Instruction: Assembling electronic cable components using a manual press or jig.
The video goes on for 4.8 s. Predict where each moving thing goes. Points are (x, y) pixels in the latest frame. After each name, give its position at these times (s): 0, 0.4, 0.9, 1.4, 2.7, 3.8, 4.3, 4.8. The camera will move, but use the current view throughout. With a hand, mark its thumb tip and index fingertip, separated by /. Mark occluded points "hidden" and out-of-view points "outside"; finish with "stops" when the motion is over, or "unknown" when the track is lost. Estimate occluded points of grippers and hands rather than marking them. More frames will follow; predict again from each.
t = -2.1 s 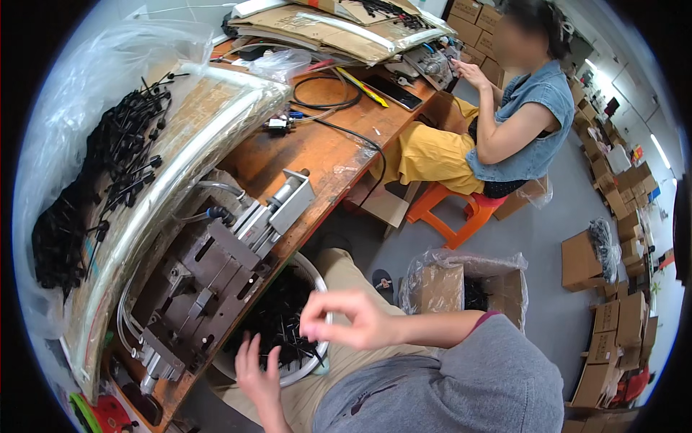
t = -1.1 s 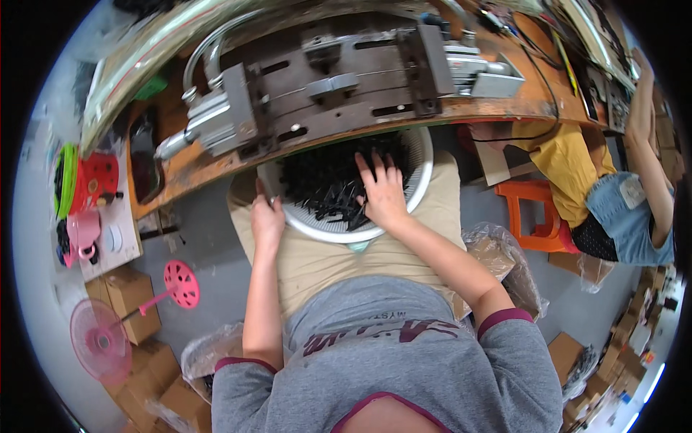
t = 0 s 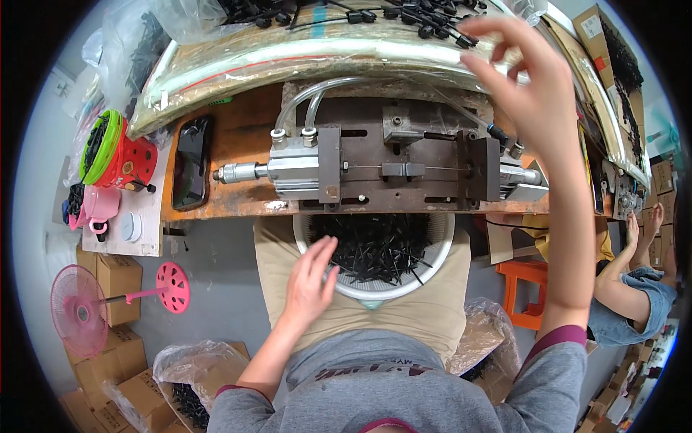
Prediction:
bunch of black plastic ties: (438, 19) (428, 19) (438, 24) (435, 24) (433, 25) (440, 8) (471, 3) (445, 165)
left hand: (335, 269)/(333, 241) (360, 288)/(369, 265) (366, 290)/(377, 270) (366, 293)/(380, 273) (368, 293)/(382, 278) (363, 292)/(376, 265) (365, 294)/(378, 267) (401, 237)/(369, 152)
right hand: (475, 55)/(472, 36) (440, 25)/(421, 6) (469, 45)/(449, 11) (457, 45)/(440, 18) (444, 35)/(428, 15) (444, 5)/outside outside (435, 164)/(428, 143)

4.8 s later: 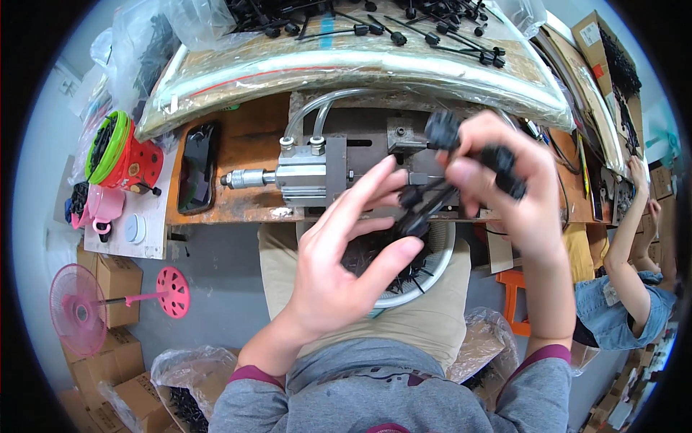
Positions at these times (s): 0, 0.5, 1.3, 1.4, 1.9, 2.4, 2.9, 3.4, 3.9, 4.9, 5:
bunch of black plastic ties: (460, 173) (455, 214) (416, 253) (419, 245) (429, 234) (425, 269) (426, 254) (426, 234) (395, 265) (382, 257) (382, 258)
black plastic tie with round head: hidden hidden (492, 225) (503, 227) (498, 243) (464, 240) (413, 185) (411, 179) hidden hidden hidden
black plastic tie with round head: hidden hidden hidden hidden (514, 238) (484, 246) (506, 231) (518, 222) (427, 186) hidden hidden
left hand: (412, 243)/(384, 158) (424, 253)/(421, 200) (398, 259)/(414, 227) (396, 250)/(411, 222) (398, 241)/(413, 213) (429, 284)/(446, 245) (394, 250)/(413, 224) (392, 241)/(408, 213) (402, 272)/(399, 246) (388, 242)/(425, 228) (389, 242)/(425, 227)
right hand: (449, 172)/(442, 152) (456, 188)/(461, 172) (478, 218)/(480, 191) (481, 217)/(496, 202) (476, 236)/(496, 228) (453, 249)/(463, 225) (464, 238)/(498, 210) (482, 262)/(518, 233) (428, 241)/(435, 221) (404, 290)/(403, 264) (405, 289)/(404, 264)

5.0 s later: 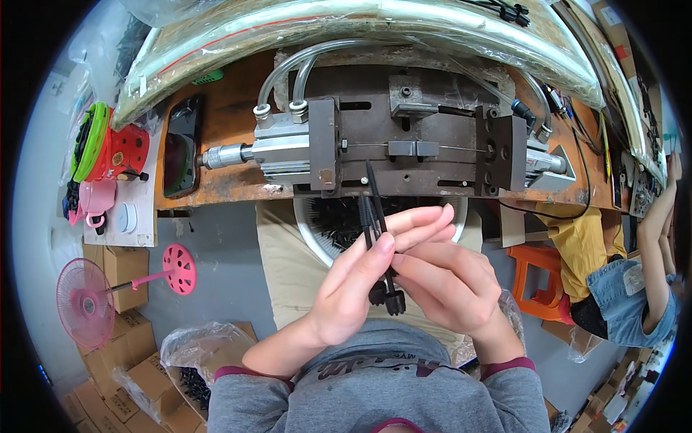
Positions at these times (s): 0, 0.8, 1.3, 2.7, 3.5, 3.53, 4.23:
bunch of black plastic ties: (377, 247) (338, 232) (375, 230) hidden hidden hidden hidden
black plastic tie with round head: hidden (413, 162) (407, 183) hidden hidden hidden hidden
black plastic tie with round head: hidden hidden hidden (407, 247) (420, 253) stops
left hand: (383, 231)/(429, 208) (311, 203)/(375, 227) (328, 205)/(411, 214) (387, 312)/(393, 286) (392, 320)/(399, 296) (392, 321)/(398, 296) (387, 319)/(393, 296)
right hand: (405, 281)/(403, 256) (426, 215)/(424, 197) (384, 286)/(383, 258) (433, 199)/(402, 200) (449, 204)/(418, 210) (449, 204)/(418, 210) (441, 210)/(415, 209)

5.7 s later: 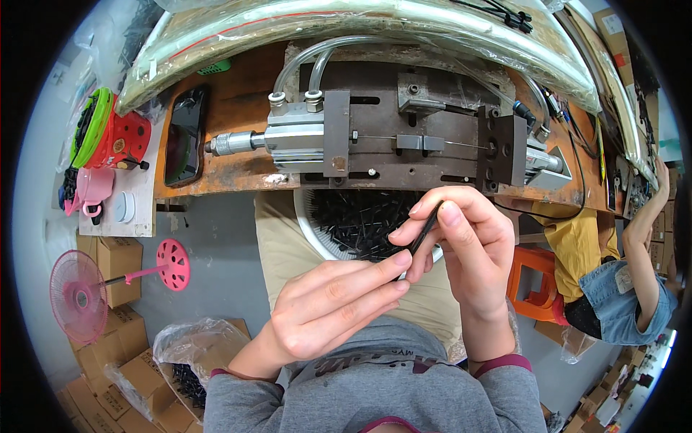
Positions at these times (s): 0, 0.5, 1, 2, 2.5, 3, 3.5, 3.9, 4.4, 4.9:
black plastic tie with round head: (416, 244) (432, 263) (433, 270) (434, 270) (439, 267) (427, 261) (390, 253) (398, 258) (420, 154) (418, 141)
left hand: (390, 307)/(401, 282) (391, 327)/(399, 311) (401, 328)/(409, 307) (407, 326)/(413, 304) (411, 326)/(416, 301) (403, 312)/(412, 291) (377, 309)/(380, 284) (386, 314)/(389, 286) (414, 227)/(416, 200) (418, 204)/(419, 184)
right hand: (446, 208)/(415, 210) (485, 206)/(451, 208) (468, 226)/(435, 230) (459, 243)/(434, 241) (470, 232)/(440, 228) (436, 247)/(423, 247) (396, 247)/(385, 245) (401, 253)/(393, 248) (459, 227)/(461, 200) (518, 142)/(525, 115)

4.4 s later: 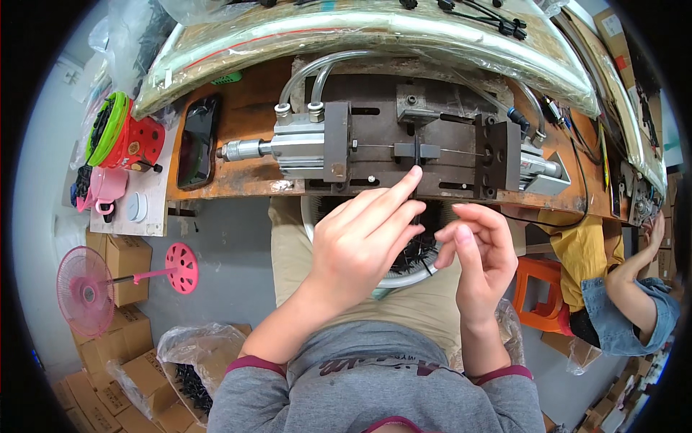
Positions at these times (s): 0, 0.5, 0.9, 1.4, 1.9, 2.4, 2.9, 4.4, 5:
bunch of black plastic ties: (497, 22) (497, 22) (490, 17) (530, 2) (473, 182) (516, 203) (503, 215) (490, 253) hidden
left hand: (412, 232)/(413, 207) (416, 211)/(417, 192) (417, 212)/(418, 194) (437, 271)/(434, 218) (427, 255)/(438, 225) (416, 215)/(420, 194) (422, 221)/(425, 193) (438, 247)/(442, 202) (417, 218)/(419, 197)
right hand: (455, 233)/(457, 206) (510, 147)/(516, 121) (506, 25)/(501, 8) outside (474, 177)/(457, 173) (529, 193)/(506, 202) (515, 201)/(502, 208) (483, 224)/(490, 192) (479, 221)/(488, 213)

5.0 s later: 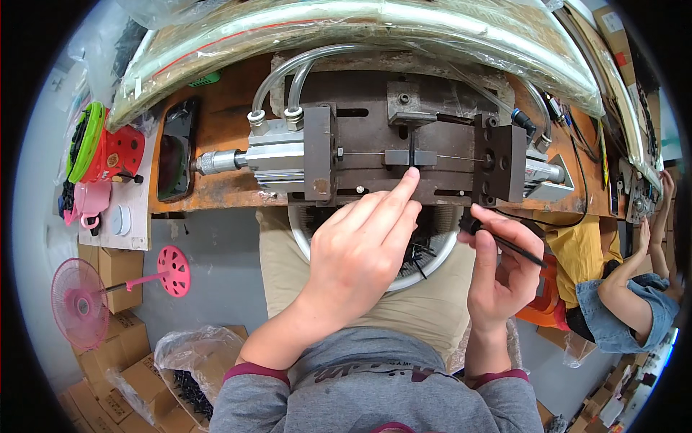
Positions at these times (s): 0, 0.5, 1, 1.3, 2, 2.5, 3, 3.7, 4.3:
black plastic tie with round head: (503, 241) (497, 237) (412, 189) (398, 215) (405, 231) (405, 206) (412, 158) (411, 151) (412, 165)
left hand: (410, 229)/(413, 207) (421, 238)/(425, 205) (414, 267)/(418, 234) (395, 280)/(398, 256) (392, 284)/(397, 263) (400, 263)/(402, 243) (408, 230)/(409, 211) (412, 222)/(409, 205) (408, 239)/(406, 220)
right hand: (478, 232)/(488, 225) (484, 228)/(489, 248) outside/(502, 2) outside outside outside (445, 4)/outside (450, 6)/outside outside

